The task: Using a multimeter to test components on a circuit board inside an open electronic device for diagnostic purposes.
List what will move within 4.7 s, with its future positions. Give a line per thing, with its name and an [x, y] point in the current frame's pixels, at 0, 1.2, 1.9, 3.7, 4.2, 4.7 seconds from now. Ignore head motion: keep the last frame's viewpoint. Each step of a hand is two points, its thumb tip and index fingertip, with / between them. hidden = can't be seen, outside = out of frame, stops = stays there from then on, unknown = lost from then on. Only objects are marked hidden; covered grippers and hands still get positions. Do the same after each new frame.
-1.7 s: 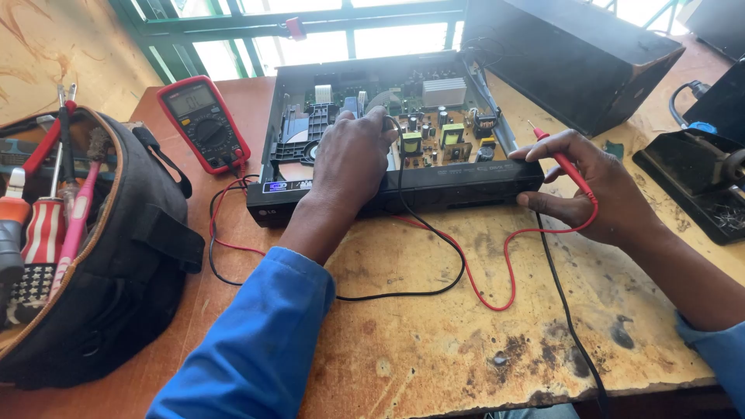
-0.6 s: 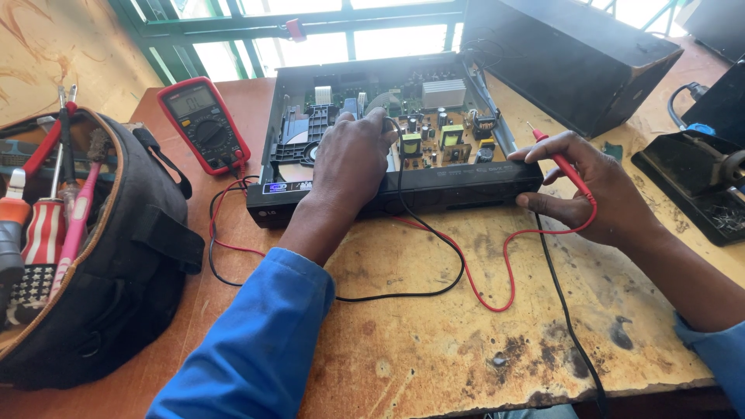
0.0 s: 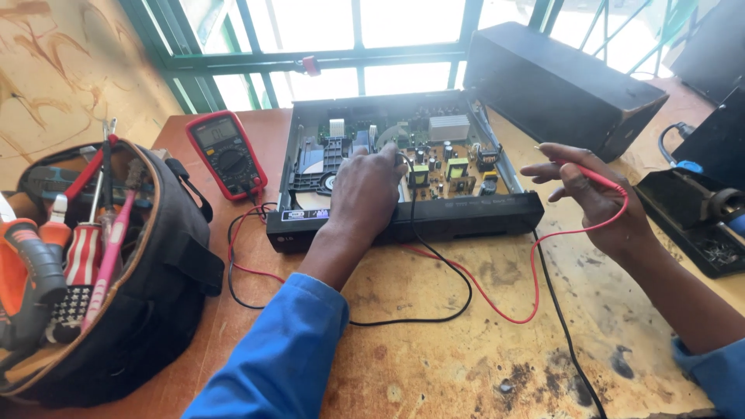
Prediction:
red multimeter probe with lead: [588, 173] [498, 90] [498, 91] hidden hidden hidden
left hand: [403, 167]/[395, 158] [405, 171]/[398, 175] [401, 165]/[394, 172] [399, 164]/[394, 165] [396, 163]/[387, 161] [397, 164]/[389, 162]
right hand: [567, 168]/[541, 150] [487, 93]/[480, 109] [484, 95]/[478, 109] unknown

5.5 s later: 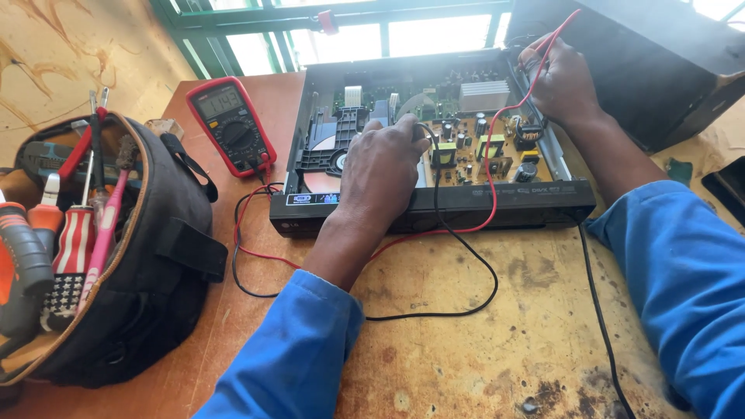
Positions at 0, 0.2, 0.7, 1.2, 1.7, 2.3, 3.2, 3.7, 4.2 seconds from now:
open DVD player: [425, 140] [425, 140] [425, 140] [425, 140] [425, 140] [425, 140] [436, 146] [441, 150] [445, 179]
red multimeter probe with lead: [540, 47] [541, 44] [541, 41] [540, 12] [581, 20] [565, 43] [542, 57] [546, 58] [595, 93]
black multimeter probe with lead: [419, 130] [418, 130] [418, 132] [419, 133] [426, 99] [460, 224] [278, 174] [269, 185] [258, 179]
left hand: [422, 143]/[416, 144] [422, 142]/[417, 143] [423, 145]/[417, 145] [423, 144]/[417, 142] [438, 104]/[432, 124] [466, 229]/[442, 250] [284, 175]/[285, 194] [276, 176]/[275, 221] [259, 177]/[264, 193]
right hand: [529, 49]/[524, 62] [529, 50]/[523, 62] [527, 54]/[523, 62] [519, 33]/[501, 41] [541, 16]/[531, 26] [536, 29]/[525, 34] [517, 41]/[509, 40] [523, 46]/[518, 57] [578, 84]/[571, 92]

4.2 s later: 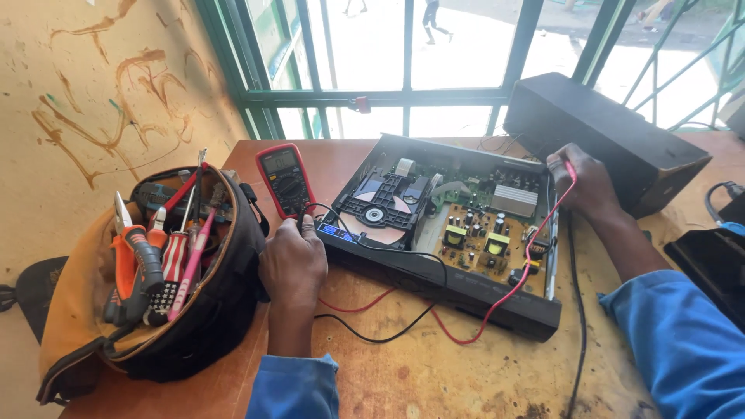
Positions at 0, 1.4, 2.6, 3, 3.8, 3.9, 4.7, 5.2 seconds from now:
open DVD player: [448, 227] [474, 231] [456, 223] [470, 225] [473, 223] [474, 222] [469, 224] [465, 222]
red multimeter probe with lead: [569, 169] [634, 235] [607, 246] [685, 227] [668, 389] [663, 382] outside [641, 230]
black multimeter probe with lead: [302, 218] [326, 162] [336, 161] [301, 152] [362, 294] [365, 297] [364, 304] [361, 298]
left hand: [304, 216]/[303, 229] [336, 164]/[346, 170] [349, 156]/[360, 160] [312, 144]/[328, 148] [403, 305]/[369, 258] [413, 321]/[367, 256] [398, 310]/[368, 247] [390, 303]/[366, 246]
right hand: [555, 161]/[551, 167] [610, 201]/[619, 252] [576, 213]/[600, 269] [707, 181]/[609, 225] [667, 368]/outside [660, 357]/outside outside/[381, 406] [584, 196]/[554, 207]

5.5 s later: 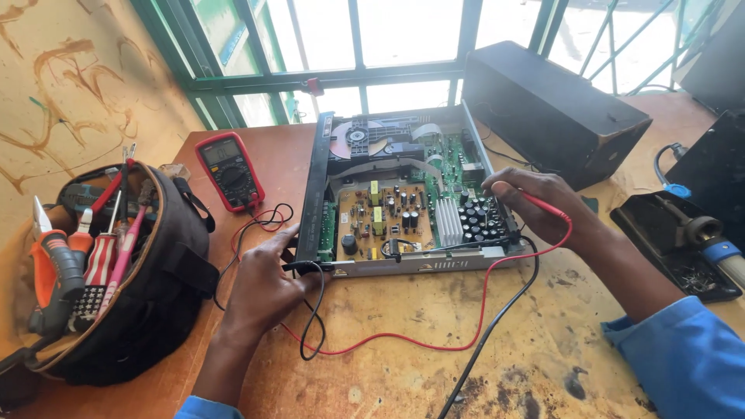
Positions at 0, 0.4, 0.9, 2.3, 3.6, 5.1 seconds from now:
open DVD player: [407, 196] [395, 190] [390, 196] [394, 191] [401, 188] [401, 188]
red multimeter probe with lead: [540, 204] [522, 218] [509, 248] [565, 175] [461, 318] [493, 223]
black multimeter probe with lead: [298, 267] [275, 252] [273, 236] [265, 193] [269, 217] [374, 293]
left hand: [323, 279]/[305, 221] [296, 253]/[284, 236] [278, 238]/[271, 232] [276, 194]/[280, 198] [280, 193]/[309, 180] [409, 266]/[407, 257]
right hand: [495, 183]/[481, 185] [478, 194]/[466, 200] [463, 222]/[448, 223] [538, 139]/[534, 133] [410, 314]/[395, 319] [457, 235]/[446, 222]

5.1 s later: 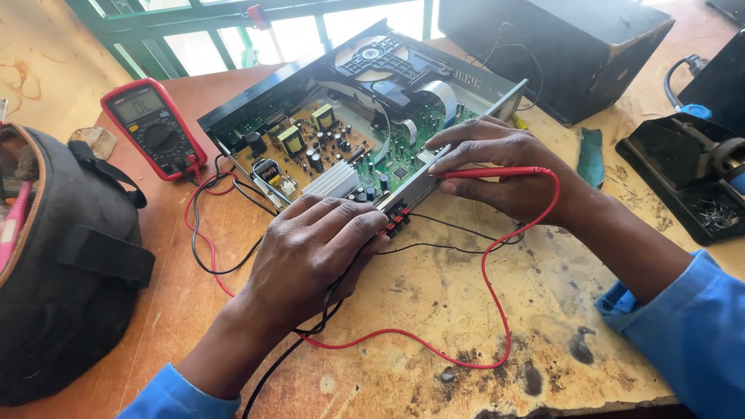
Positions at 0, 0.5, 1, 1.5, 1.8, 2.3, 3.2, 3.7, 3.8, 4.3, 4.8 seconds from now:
red multimeter probe with lead: [489, 172] [491, 171] [478, 182] [462, 192] [463, 198] [477, 189] [493, 199] stops
black multimeter probe with lead: [343, 274] [344, 288] [340, 290] [326, 293] [317, 299] [320, 306] [328, 305] [337, 303] stops
left hand: [385, 236]/[383, 224] [372, 239]/[386, 228] [365, 242]/[384, 233] [354, 244]/[370, 248] [348, 244]/[357, 255] [358, 248]/[368, 246] [361, 245]/[370, 246] [352, 255]/[362, 258] [352, 257]/[362, 258] [366, 252]/[369, 254] [368, 254]/[370, 255]
right hand: [445, 190]/[431, 175] [454, 194]/[432, 177] [446, 202]/[424, 184] [434, 215]/[416, 198] [431, 218]/[413, 200] [437, 213]/[426, 192] [456, 211]/[443, 195] [455, 214]/[441, 200] stops

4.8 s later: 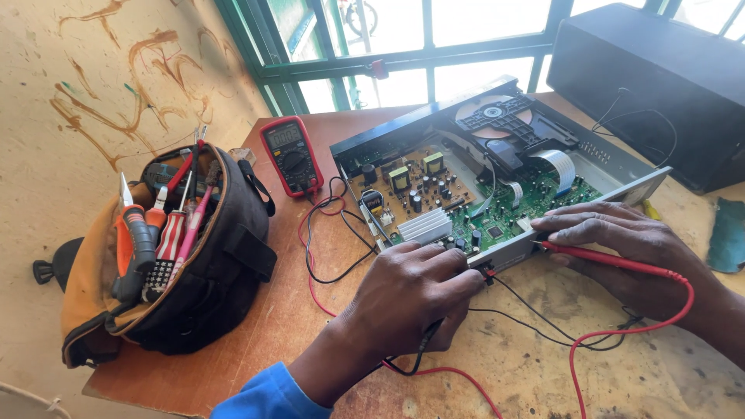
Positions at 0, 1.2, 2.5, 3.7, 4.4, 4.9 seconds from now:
open DVD player: [494, 180] [494, 180] [490, 181] [512, 196] [504, 197] [504, 197]
red multimeter probe with lead: [605, 258] [605, 260] [653, 227] [639, 241] [586, 327] [590, 328]
black multimeter probe with lead: [432, 331] [432, 329] [428, 327] [405, 383] [449, 339] [445, 343]
left hand: [467, 287]/[468, 287] [454, 288]/[465, 290] [455, 280]/[459, 290] [454, 324]/[457, 319] [480, 301]/[477, 300] [478, 302]/[476, 300]
right hand: [558, 263]/[546, 249] [555, 262]/[547, 250] [587, 230]/[586, 215] [584, 226]/[598, 224] [539, 310]/[562, 305] [544, 306]/[566, 303]

